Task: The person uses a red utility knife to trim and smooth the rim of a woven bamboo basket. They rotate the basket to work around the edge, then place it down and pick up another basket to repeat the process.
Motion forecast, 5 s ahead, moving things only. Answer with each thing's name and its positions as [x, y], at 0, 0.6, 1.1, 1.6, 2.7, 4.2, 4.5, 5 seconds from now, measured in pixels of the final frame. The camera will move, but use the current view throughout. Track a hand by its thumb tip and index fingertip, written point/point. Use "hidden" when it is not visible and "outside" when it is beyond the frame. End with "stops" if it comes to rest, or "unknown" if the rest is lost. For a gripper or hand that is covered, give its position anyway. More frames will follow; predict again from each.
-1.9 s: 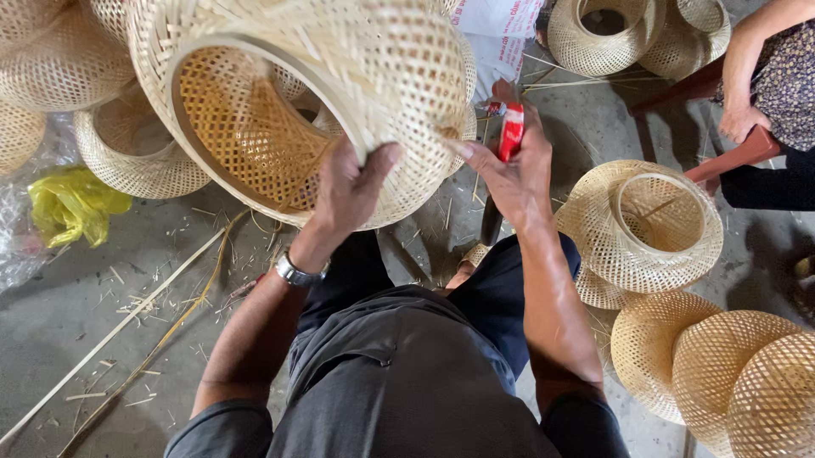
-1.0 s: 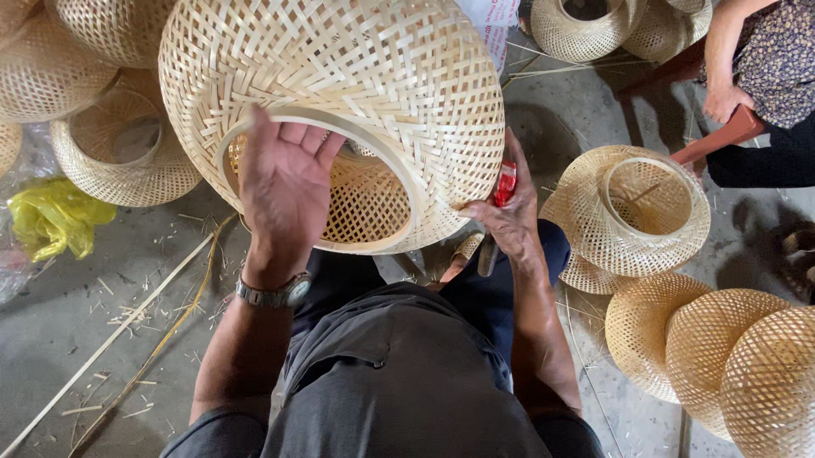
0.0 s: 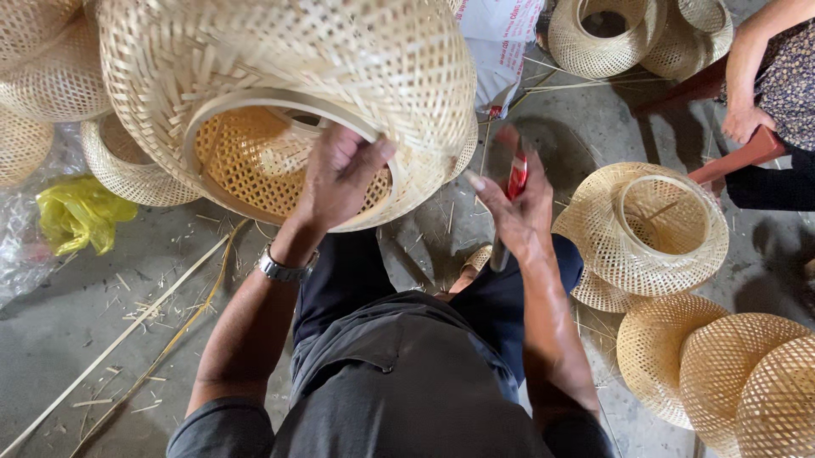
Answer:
round woven bamboo basket: [288, 95] [329, 108] [370, 111] [339, 93] [366, 127] [419, 93] [412, 96] [396, 112]
red utility knife: [513, 193] [510, 168] [499, 234] [528, 192] [505, 230] [562, 203] [560, 198] [547, 184]
left hand: [390, 143]/[385, 143] [431, 201]/[429, 176] [396, 111]/[404, 105] [434, 174]/[437, 168] [436, 198]/[409, 155] [235, 113]/[274, 82] [236, 116]/[273, 84] [232, 121]/[260, 95]
right hand: [472, 182]/[510, 135] [460, 192]/[508, 89] [459, 235]/[516, 176] [489, 185]/[538, 133] [446, 231]/[513, 167] [563, 193]/[553, 171] [555, 183]/[545, 168] [551, 143]/[532, 161]

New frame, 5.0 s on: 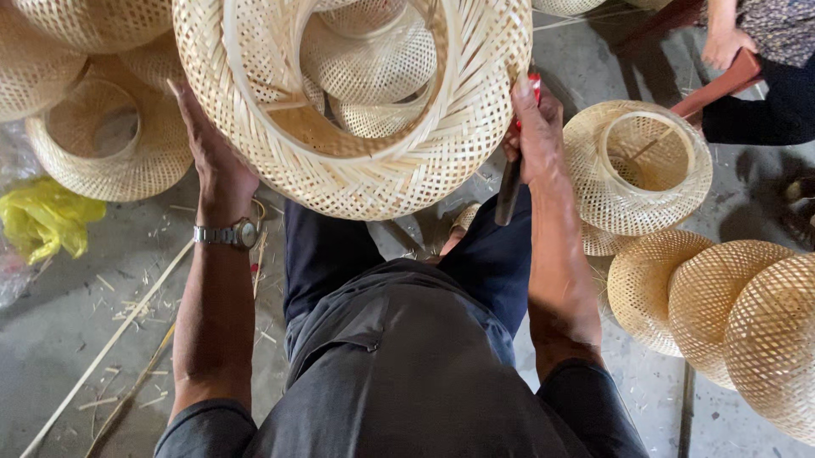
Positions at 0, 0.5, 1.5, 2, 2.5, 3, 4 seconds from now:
round woven bamboo basket: [354, 64] [357, 91] [344, 87] [336, 89] [317, 88] [294, 91] [298, 106]
red utility knife: [523, 127] [511, 133] [481, 180] [477, 192] [483, 209] [478, 159] [472, 149]
right hand: [523, 81]/[506, 105] [492, 89]/[491, 107] [465, 174]/[475, 131] [442, 196]/[475, 135] [464, 200]/[489, 148] [451, 142]/[468, 92] [424, 157]/[453, 82]

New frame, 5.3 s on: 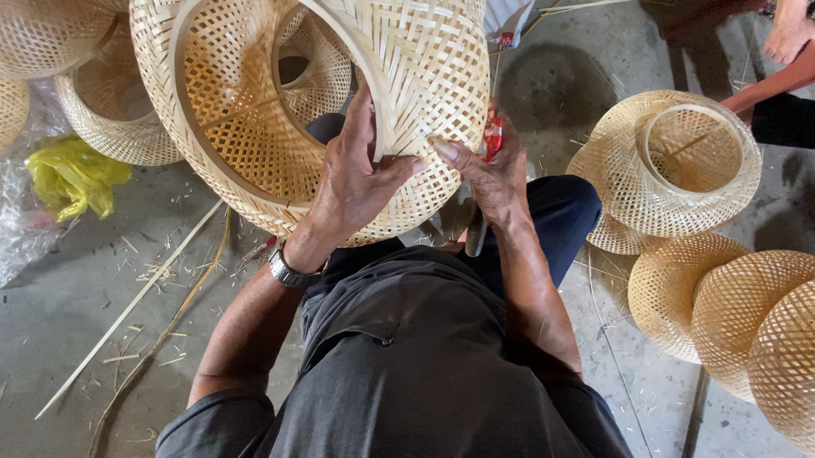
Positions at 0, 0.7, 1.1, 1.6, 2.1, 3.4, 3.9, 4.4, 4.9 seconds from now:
round woven bamboo basket: [309, 95] [313, 92] [308, 92] [255, 107] [243, 115] [248, 116] [314, 113] [306, 114] [302, 113]
red utility knife: [489, 159] [491, 160] [492, 168] [489, 238] [439, 170] [452, 163] [497, 149] [536, 163] [537, 166]
left hand: [424, 164]/[375, 69] [429, 178]/[371, 79] [416, 161]/[397, 92] [406, 146]/[371, 85] [409, 154]/[377, 100] [397, 159]/[363, 96] [400, 151]/[386, 82] [418, 162]/[404, 95] [429, 160]/[408, 98]
right hand: [439, 148]/[467, 97] [440, 151]/[470, 98] [468, 143]/[494, 100] [484, 188]/[488, 146] [423, 178]/[441, 117] [447, 157]/[450, 114] [483, 159]/[478, 99] [476, 173]/[483, 132] [475, 176]/[480, 134]

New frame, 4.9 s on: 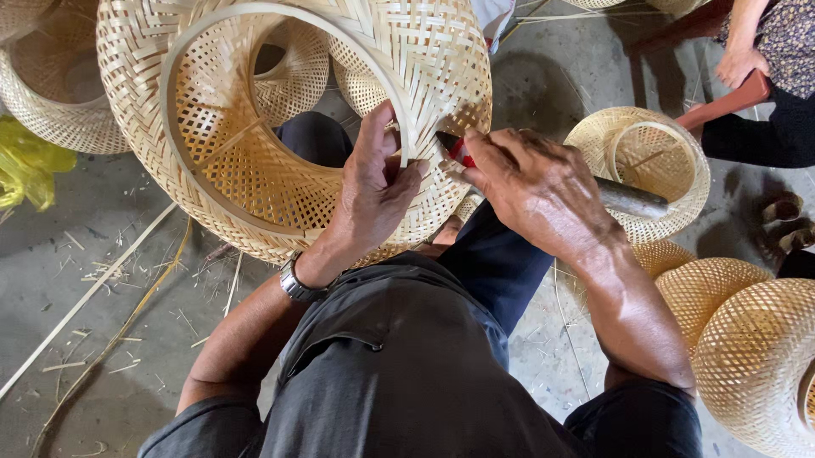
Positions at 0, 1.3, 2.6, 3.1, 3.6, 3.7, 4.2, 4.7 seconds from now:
round woven bamboo basket: [294, 108] [281, 104] hidden hidden hidden [276, 34] [262, 17] [260, 38]
red utility knife: [528, 172] [506, 171] [500, 194] [480, 218] [481, 216] [482, 217] [510, 192] [504, 150]
left hand: [422, 162]/[404, 98] [393, 132]/[383, 105] unknown
right hand: [467, 179]/[474, 137] [476, 168]/[490, 147] [494, 152]/[474, 148] [496, 174]/[470, 171] [498, 170]/[470, 154] [499, 169]/[472, 155] [523, 133]/[499, 123] [461, 126]/[491, 87]

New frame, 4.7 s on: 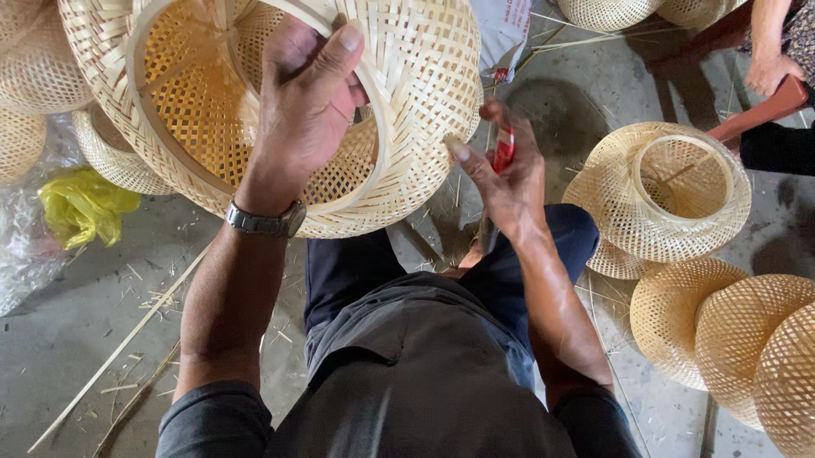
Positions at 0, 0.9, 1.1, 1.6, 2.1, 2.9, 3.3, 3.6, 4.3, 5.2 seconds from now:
round woven bamboo basket: [270, 89] [256, 102] [254, 102] [259, 90] [292, 93] [326, 102] [319, 88] [269, 83] [249, 78] [243, 93]
red utility knife: [499, 168] [475, 184] [474, 183] [520, 135] [501, 129] [502, 176] [503, 208] [501, 214] [453, 163] [439, 157]
left hand: [346, 35]/[366, 26] [353, 40]/[368, 25] [351, 44]/[368, 24] [374, 89]/[383, 66] [410, 157]/[423, 127] [335, 60]/[342, 33] [318, 59]/[323, 9] [310, 68]/[312, 31] [320, 91]/[316, 73] [331, 108]/[316, 74]
right hand: [456, 150]/[483, 112] [424, 173]/[428, 142] [420, 175]/[424, 146] [473, 119]/[500, 69] [455, 141]/[478, 52] [452, 166]/[488, 101] [529, 155]/[510, 119] [510, 167]/[499, 129] [433, 172]/[488, 105] [427, 162]/[454, 103]

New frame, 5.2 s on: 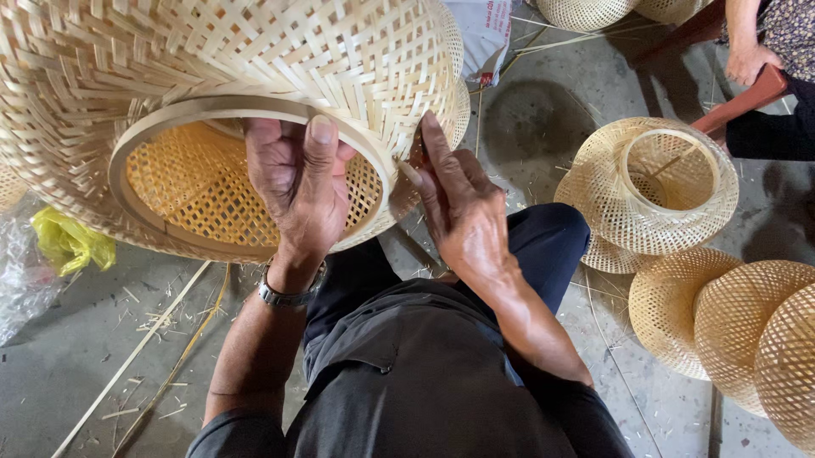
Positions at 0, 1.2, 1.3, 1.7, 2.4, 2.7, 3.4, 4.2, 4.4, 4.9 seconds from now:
round woven bamboo basket: [229, 117] [221, 120] [220, 121] [235, 130] [248, 121] [251, 105] [257, 117] [293, 133] [299, 135] [321, 142]
red utility knife: [427, 168] [519, 181] [521, 180] [493, 172] [490, 159] [488, 154] [455, 185] [497, 166] [499, 169] [513, 193]
left hand: [317, 127]/[300, 95] [311, 117]/[307, 96] [312, 117]/[306, 94] [308, 104]/[308, 69] [300, 81]/[307, 46] [340, 93]/[350, 78] [380, 148]/[379, 107] [412, 198]/[405, 162] [412, 204]/[410, 169] [313, 166]/[345, 145]
right hand: [415, 172]/[437, 115] [446, 162]/[443, 95] [446, 162]/[442, 94] [440, 166]/[421, 131] [487, 138]/[492, 115] [446, 149]/[464, 95] [427, 185]/[450, 135] [437, 176]/[466, 95] [441, 176]/[470, 103] [461, 199]/[488, 127]

